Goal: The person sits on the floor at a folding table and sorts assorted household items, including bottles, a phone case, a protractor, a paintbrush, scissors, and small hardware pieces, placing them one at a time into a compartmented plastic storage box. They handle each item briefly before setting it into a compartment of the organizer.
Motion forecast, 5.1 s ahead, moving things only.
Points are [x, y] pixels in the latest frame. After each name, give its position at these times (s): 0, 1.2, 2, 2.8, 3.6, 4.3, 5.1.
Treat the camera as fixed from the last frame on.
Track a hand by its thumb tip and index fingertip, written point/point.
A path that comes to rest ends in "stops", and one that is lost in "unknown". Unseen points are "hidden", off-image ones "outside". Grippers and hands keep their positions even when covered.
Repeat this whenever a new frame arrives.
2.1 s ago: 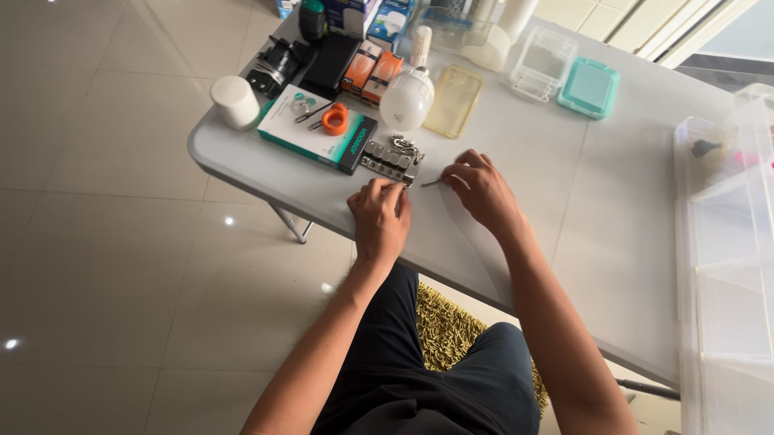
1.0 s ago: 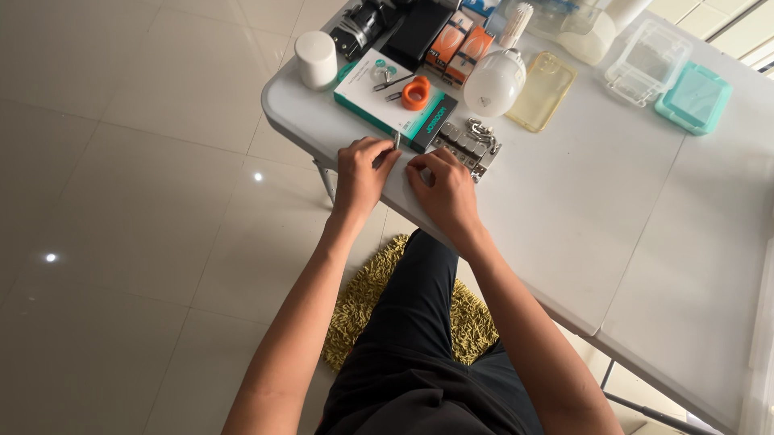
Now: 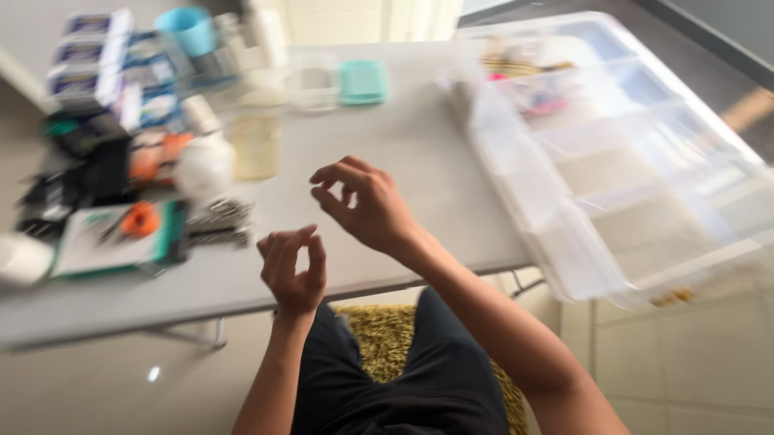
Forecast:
clear yellowish phone case: hidden [547, 80] [539, 77] [563, 35] outside [294, 185] [294, 152]
left hand: [316, 233]/[314, 228] [528, 67]/[527, 62] [519, 80]/[513, 75] [525, 52]/[527, 37] [454, 30]/outside [289, 238]/[275, 222] [297, 235]/[268, 219]
right hand: [317, 194]/[316, 181] [559, 77]/[562, 67] [547, 93]/[550, 76] [595, 24]/[593, 17] outside [305, 144]/[292, 124] [309, 165]/[311, 156]

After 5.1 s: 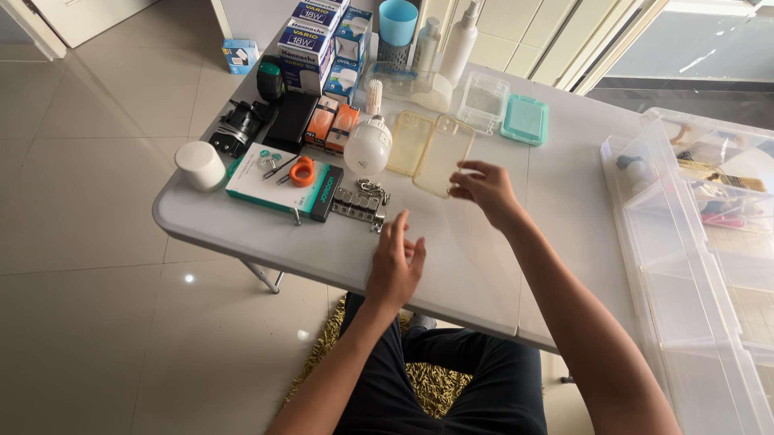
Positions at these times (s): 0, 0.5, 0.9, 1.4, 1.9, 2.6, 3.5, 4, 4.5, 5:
clear yellowish phone case: [444, 156] [417, 140] [398, 142] stops
large clear compartment storage box: [714, 254] [714, 254] [714, 254] [714, 254] [714, 254] outside outside [746, 205] outside [726, 235]
left hand: [425, 239]/[404, 211] [427, 243]/[418, 222] [459, 240]/[456, 221] [624, 165]/[612, 156] [674, 154]/[674, 125] [666, 214]/[655, 199] [638, 180]/[600, 153] [680, 241]/[606, 230] [654, 183]/[633, 200] [622, 214]/[574, 208]
right hand: [457, 175]/[457, 166] [434, 152]/[444, 140] [549, 263]/[562, 243] [590, 378]/[609, 368] [660, 329]/[686, 323] [712, 299]/[727, 274] outside outside outside outside

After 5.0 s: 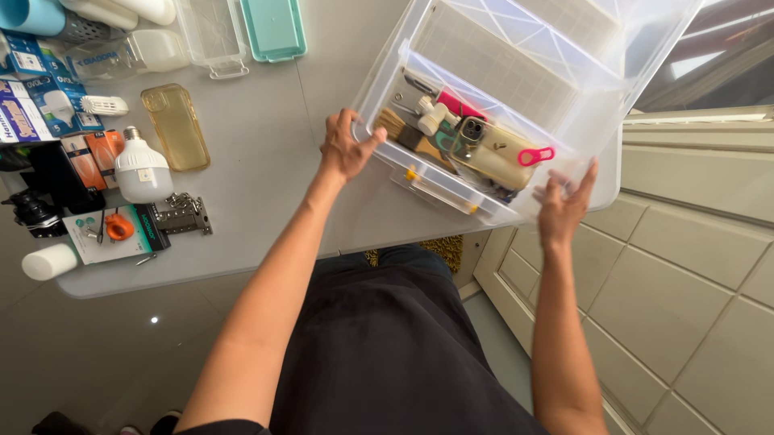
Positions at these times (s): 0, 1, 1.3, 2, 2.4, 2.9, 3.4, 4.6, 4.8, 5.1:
large clear compartment storage box: [520, 85] [509, 143] [493, 133] stops
white plastic faucet: [432, 117] [432, 117] [432, 117] [433, 175] [428, 185] [395, 236] [276, 203] [240, 182] [241, 180] [247, 166]
left hand: [382, 134]/[357, 120] [386, 218]/[356, 178] [395, 186]/[402, 180] [405, 191]/[412, 185] [385, 221]/[390, 222] [351, 299]/[338, 272] [252, 243]/[247, 226] [228, 222]/[218, 215] [234, 219]/[220, 214] [237, 195]/[224, 193]
right hand: [553, 179]/[601, 159] [554, 221]/[577, 212] [443, 198]/[451, 179] [419, 187]/[428, 171] [418, 214]/[425, 200] [403, 292]/[386, 271] [272, 254]/[265, 230] [251, 208]/[245, 192] [252, 204]/[248, 186] [254, 196]/[249, 183]

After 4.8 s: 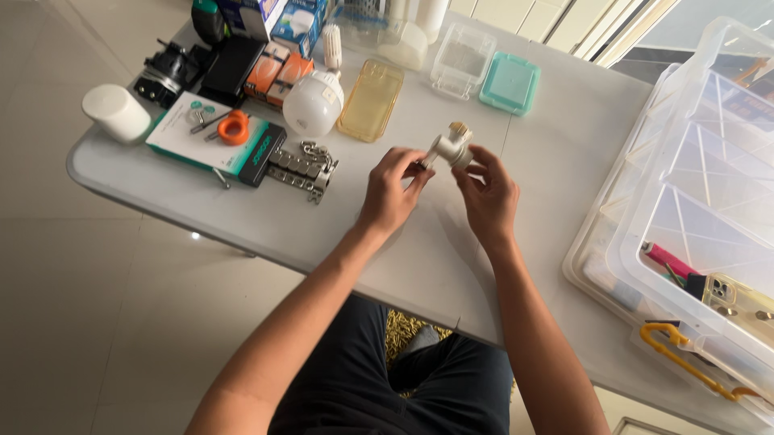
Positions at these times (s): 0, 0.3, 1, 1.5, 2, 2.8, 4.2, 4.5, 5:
white plastic faucet: [449, 146] [466, 136] [443, 89] [426, 89] [422, 91] [428, 86] stops
clear plastic protractor: hidden hidden hidden hidden hidden hidden hidden [647, 265] [756, 201]
left hand: [432, 170]/[426, 153] [443, 153]/[441, 138] [415, 130]/[419, 103] [419, 136]/[417, 115] [418, 136]/[414, 115] [405, 130]/[415, 100] [645, 239]/[661, 216] [644, 239]/[659, 217] [635, 239]/[655, 207]
right hand: [458, 168]/[471, 144] [471, 158]/[482, 138] [453, 106]/[462, 85] [436, 104]/[445, 85] [432, 111]/[442, 86] [447, 115]/[465, 82] [644, 270]/[638, 255] [653, 262]/[648, 257] outside

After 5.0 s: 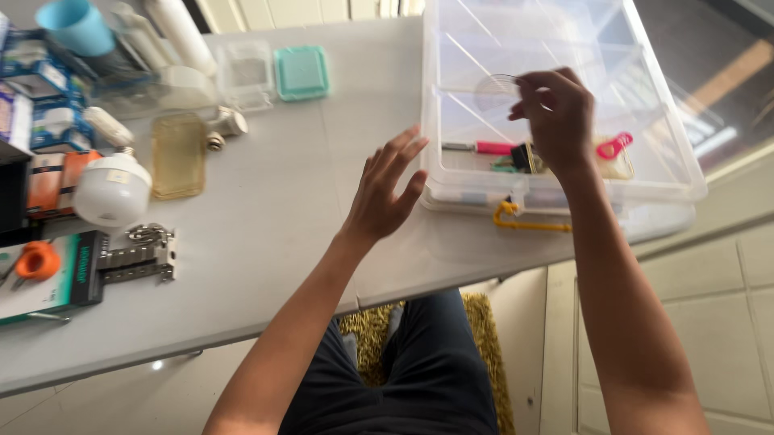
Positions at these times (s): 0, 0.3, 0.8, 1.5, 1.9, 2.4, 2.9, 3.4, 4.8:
clear plastic protractor: [498, 93] [427, 129] [286, 169] [250, 172] [246, 175] stops
left hand: [424, 172]/[424, 139] [339, 181]/[333, 154] [260, 184]/[252, 168] [215, 192]/[202, 173] [223, 194]/[218, 180] [208, 191]/[202, 186] [278, 185]/[272, 175] [460, 142]/[475, 107] [457, 122]/[473, 106]
right hand: [523, 86]/[519, 82] [472, 132]/[463, 116] [300, 175]/[302, 158] [261, 172]/[260, 154] [255, 177]/[252, 168] [256, 177]/[251, 165] [321, 178]/[318, 162] [497, 147]/[493, 142] [484, 161]/[481, 153]

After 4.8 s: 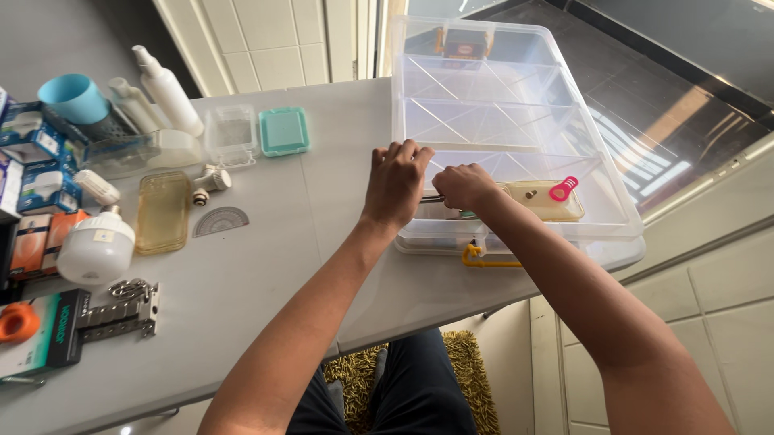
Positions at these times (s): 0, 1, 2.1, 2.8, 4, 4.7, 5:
pink-handled metal peeler: [438, 198] [404, 166] [214, 266] [189, 313] [165, 327] [153, 329] [143, 327]
left hand: [414, 171]/[427, 156] [384, 197]/[367, 164] [228, 305]/[214, 286] [213, 350]/[185, 331] [187, 360]/[169, 356] [180, 360]/[157, 352] [230, 333]/[218, 323]
right hand: [449, 201]/[445, 194] [413, 158]/[408, 154] [231, 264]/[229, 247] [195, 304]/[206, 292] [185, 319]/[178, 304] [201, 309]/[195, 293] [292, 256]/[283, 239]

